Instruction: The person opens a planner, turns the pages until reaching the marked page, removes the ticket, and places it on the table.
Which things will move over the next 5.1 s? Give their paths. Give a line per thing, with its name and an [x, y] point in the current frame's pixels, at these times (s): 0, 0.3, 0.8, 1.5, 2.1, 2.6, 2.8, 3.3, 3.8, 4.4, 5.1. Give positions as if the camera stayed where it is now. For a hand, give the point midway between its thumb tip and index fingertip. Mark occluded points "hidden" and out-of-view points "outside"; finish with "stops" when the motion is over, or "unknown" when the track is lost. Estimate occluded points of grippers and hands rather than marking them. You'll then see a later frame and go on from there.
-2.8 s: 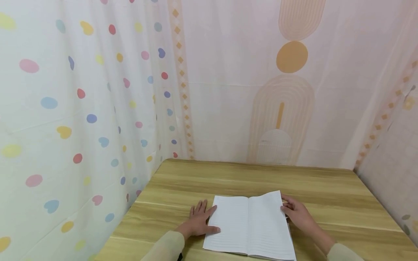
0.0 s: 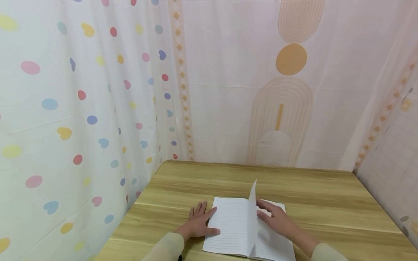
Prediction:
left hand: [208, 215] [204, 204] unknown
right hand: [245, 204] [232, 227] [242, 219] [268, 215] [263, 215] [266, 212] [265, 211] [265, 203] [265, 197] [229, 230] [249, 213]

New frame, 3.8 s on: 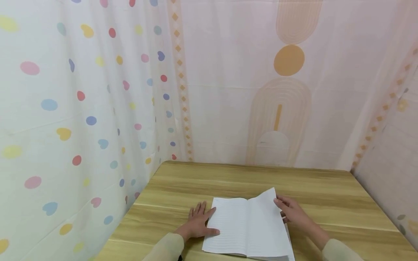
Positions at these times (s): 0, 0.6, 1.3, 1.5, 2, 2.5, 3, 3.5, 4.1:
yellow paper ticket: hidden [262, 226] [262, 226] [262, 226] [263, 230] [264, 225] [292, 217] [315, 223] [315, 219]
left hand: [208, 217] [203, 204] [208, 217] [208, 217] unknown
right hand: [264, 197] [228, 230] [248, 213] [254, 210] [255, 213] [259, 209] [289, 200] [308, 200] [265, 217]

